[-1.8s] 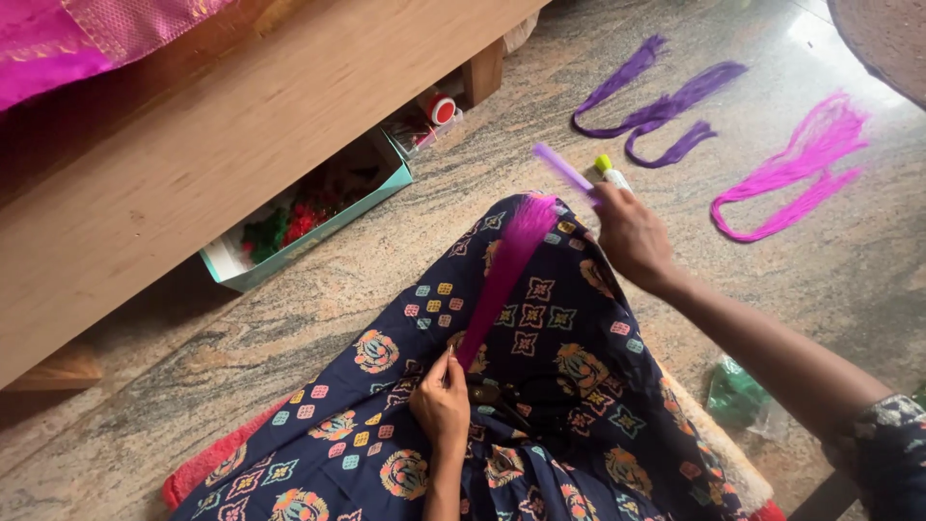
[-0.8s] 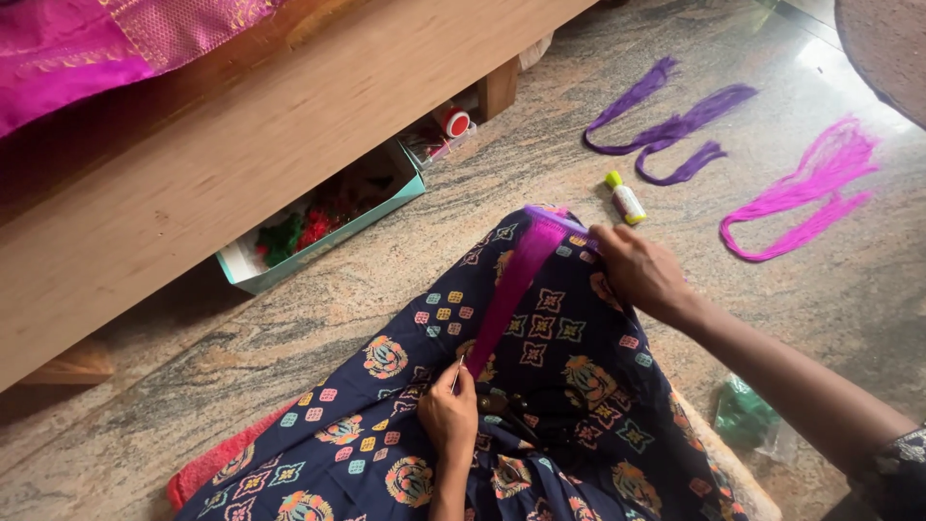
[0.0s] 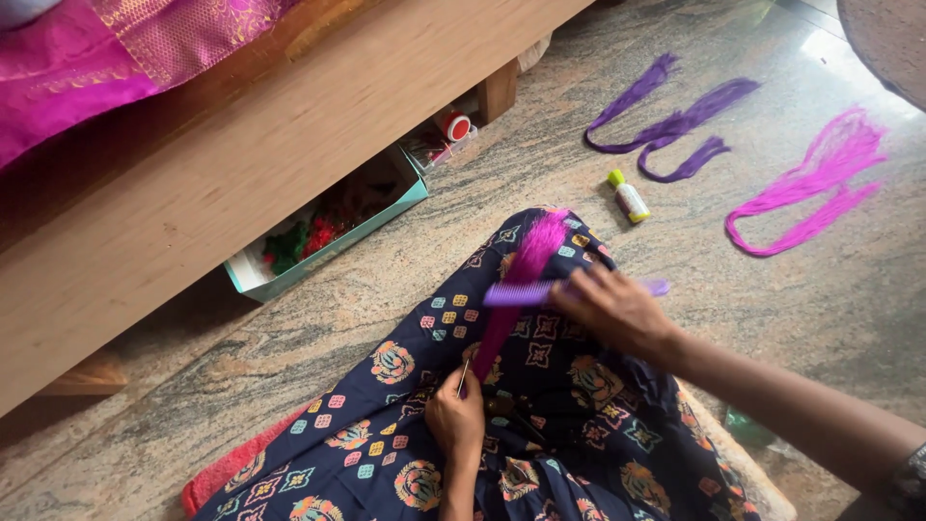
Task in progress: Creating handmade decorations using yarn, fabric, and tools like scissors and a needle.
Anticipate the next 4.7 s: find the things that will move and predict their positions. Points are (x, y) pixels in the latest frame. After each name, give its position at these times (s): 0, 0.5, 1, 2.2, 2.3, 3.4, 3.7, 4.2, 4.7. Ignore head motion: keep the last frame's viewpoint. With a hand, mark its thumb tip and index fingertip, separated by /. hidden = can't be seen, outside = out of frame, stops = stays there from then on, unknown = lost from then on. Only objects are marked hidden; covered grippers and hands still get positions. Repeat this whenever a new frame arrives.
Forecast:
magenta thread tassel with needle: (515, 287) (511, 291) (506, 288) (488, 294) (467, 282) (185, 5) outside outside (517, 57)
purple comb: (561, 292) (585, 236) (548, 300) (551, 376) (422, 364) stops
left hand: (468, 370)/(467, 368) (466, 371)/(464, 368) (466, 370)/(467, 366) (424, 347)/(427, 344) (419, 338)/(425, 332) (311, 235)/(309, 231) (245, 86)/(266, 86) (312, 129)/(320, 136) (252, 157)/(263, 173)
right hand: (576, 341)/(550, 296) (609, 249)/(591, 239) (561, 307)/(538, 298) (539, 346)/(550, 343) (491, 333)/(498, 324) (401, 66)/(396, 50) (373, 109)/(366, 104) (480, 44)/(480, 36) (647, 94)/(647, 94)

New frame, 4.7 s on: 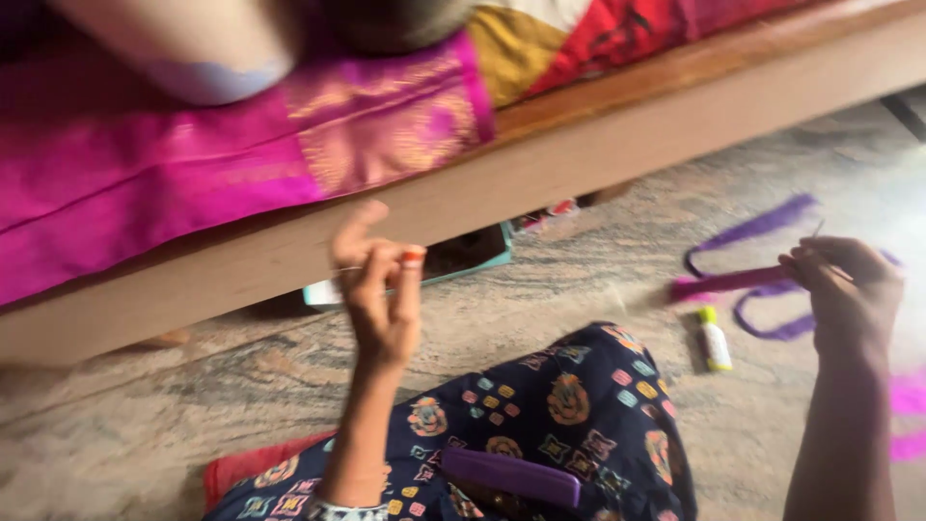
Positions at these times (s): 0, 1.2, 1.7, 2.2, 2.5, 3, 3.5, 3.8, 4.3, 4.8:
magenta thread tassel with needle: (735, 281) (864, 430) (866, 467) outside outside outside outside outside hidden hidden
black-handled scissors: (509, 505) hidden hidden hidden (613, 503) (499, 314) (511, 293) (551, 226) (463, 37) (518, 35)
magenta saree with gold border: (224, 166) (242, 193) (156, 209) (176, 194) (179, 192) (167, 188) (178, 184) (173, 185) (171, 197) (187, 188)
left hand: (413, 248)/(414, 259) (423, 248)/(429, 261) (399, 244)/(411, 254) (420, 230)/(424, 226) (393, 212)/(404, 217) (391, 221)/(398, 228) (405, 223)/(399, 187) (402, 225)/(405, 221) (400, 190)/(411, 188) (412, 187)/(421, 189)
right hand: (803, 249)/(802, 247) (817, 456)/(819, 445) outside unknown

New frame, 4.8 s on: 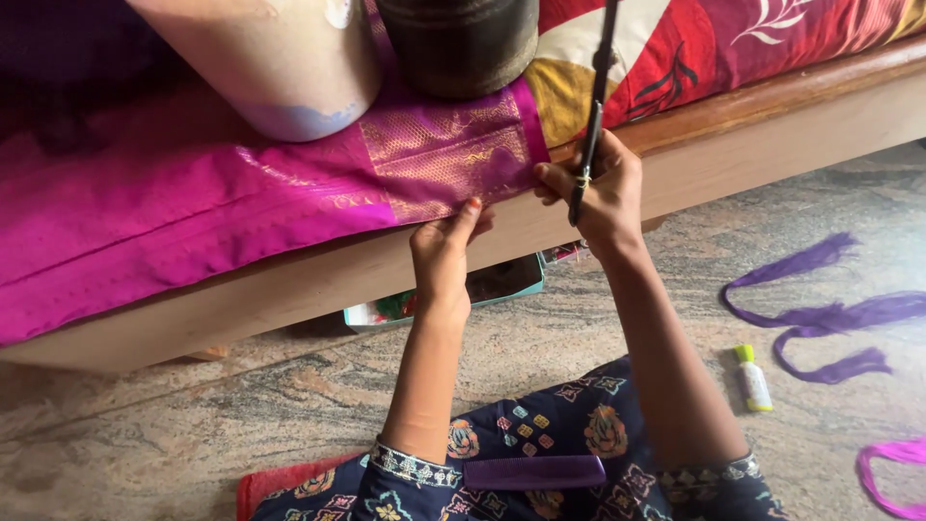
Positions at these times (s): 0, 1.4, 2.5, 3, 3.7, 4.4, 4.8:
black-handled scissors: (602, 65) (606, 260) (578, 309) (572, 295) (586, 299) (579, 303) (565, 283)
magenta saree with gold border: (268, 192) (269, 201) (279, 196) (277, 194) (278, 195) (248, 198) (258, 197)
left hand: (474, 203)/(481, 205) (504, 221)/(511, 235) (531, 186)/(538, 186) (532, 186)/(535, 186) (523, 204)/(530, 207) (477, 131)/(482, 146) (483, 128)/(486, 149)
right hand: (543, 164)/(573, 162) (576, 327)/(596, 324) (580, 372)/(584, 383) (571, 354)/(577, 368) (585, 360)/(589, 372) (552, 363)/(589, 370) (544, 339)/(590, 342)

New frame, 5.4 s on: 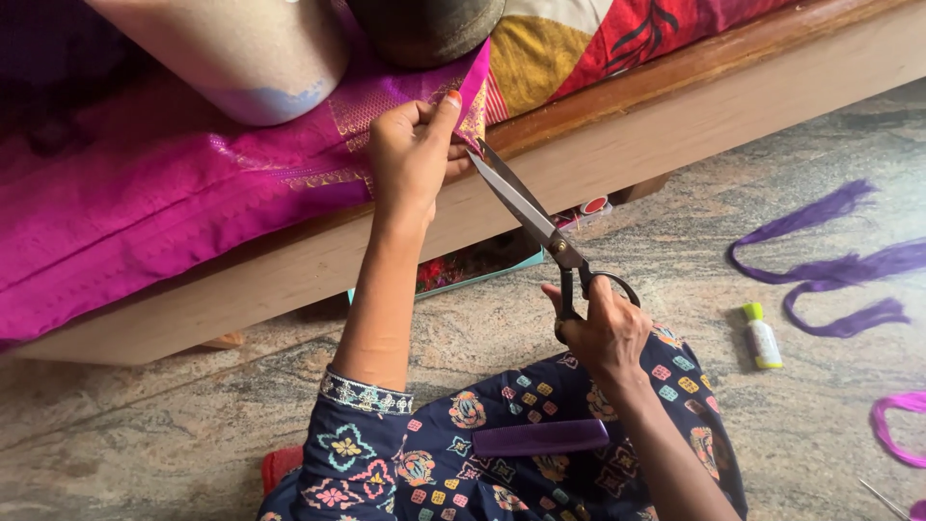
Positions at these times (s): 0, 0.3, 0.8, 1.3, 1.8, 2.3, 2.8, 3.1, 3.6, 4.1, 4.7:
magenta saree with gold border: (243, 182) (248, 182) (250, 180) (252, 178) (254, 177) stops
right hand: (545, 288)/(590, 306) (545, 285)/(590, 304) (550, 281)/(593, 300) (552, 279)/(593, 299) (559, 274)/(597, 294) (568, 270)/(597, 285) (564, 265)/(597, 284) (565, 265)/(598, 285) (565, 264)/(598, 285) (579, 267)/(600, 288) (561, 273)/(597, 292)

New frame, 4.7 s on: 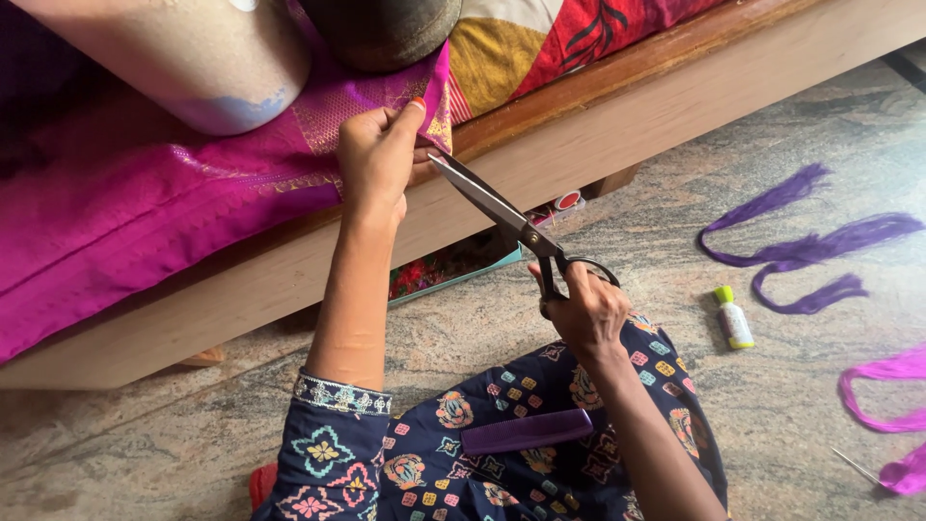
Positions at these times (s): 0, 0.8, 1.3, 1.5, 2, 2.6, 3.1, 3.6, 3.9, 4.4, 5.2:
black-handled scissors: (531, 237) (530, 227) (530, 225) (531, 224) (531, 221) (530, 216) (535, 227) (529, 218) (529, 217) (531, 217) (536, 216)
right hand: (533, 268)/(569, 285) (532, 259)/(568, 273) (539, 256)/(570, 276) (541, 256)/(570, 278) (557, 256)/(576, 270) (557, 249)/(575, 264) (564, 263)/(580, 271) (549, 251)/(575, 268) (553, 252)/(574, 267) (554, 249)/(577, 266) (569, 245)/(583, 262)

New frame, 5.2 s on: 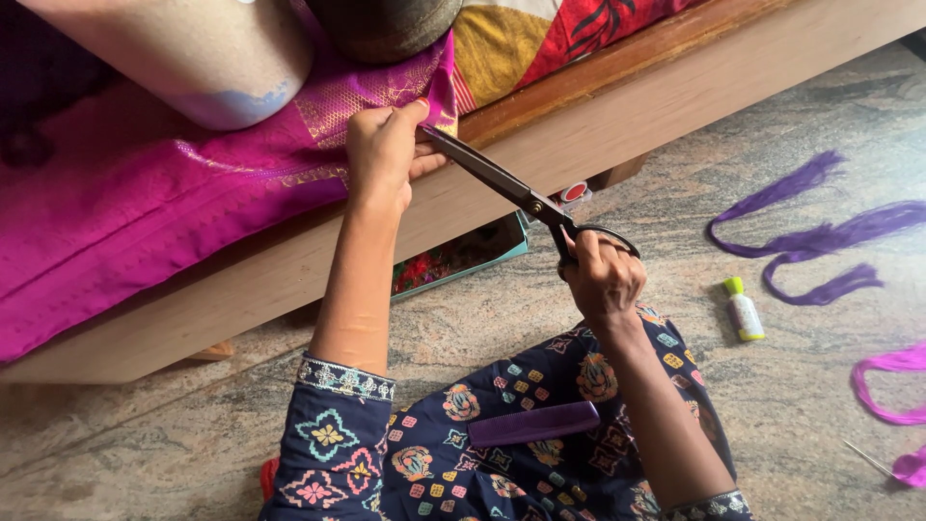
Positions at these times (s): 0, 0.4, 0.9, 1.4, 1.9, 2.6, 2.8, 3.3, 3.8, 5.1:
black-handled scissors: (537, 205) (540, 208) (630, 201) (623, 226) (613, 232) (605, 252) (604, 263) (609, 313) (569, 502) hidden
left hand: (419, 101)/(429, 119) (420, 103)/(429, 121) (478, 188)/(482, 194) (470, 154)/(477, 154) (471, 147)/(478, 147) (489, 154)/(448, 119) (493, 150)/(449, 81) (460, 186)/(465, 130) (481, 309)/(483, 303) (629, 452)/(646, 445)
right hand: (571, 235)/(585, 251) (568, 236)/(588, 252) (587, 248)/(628, 266) (589, 275)/(618, 296) (585, 282)/(614, 304) (581, 298)/(610, 317) (587, 313)/(618, 327) (609, 361)/(635, 363) outside/(612, 504) (711, 235)/(716, 233)

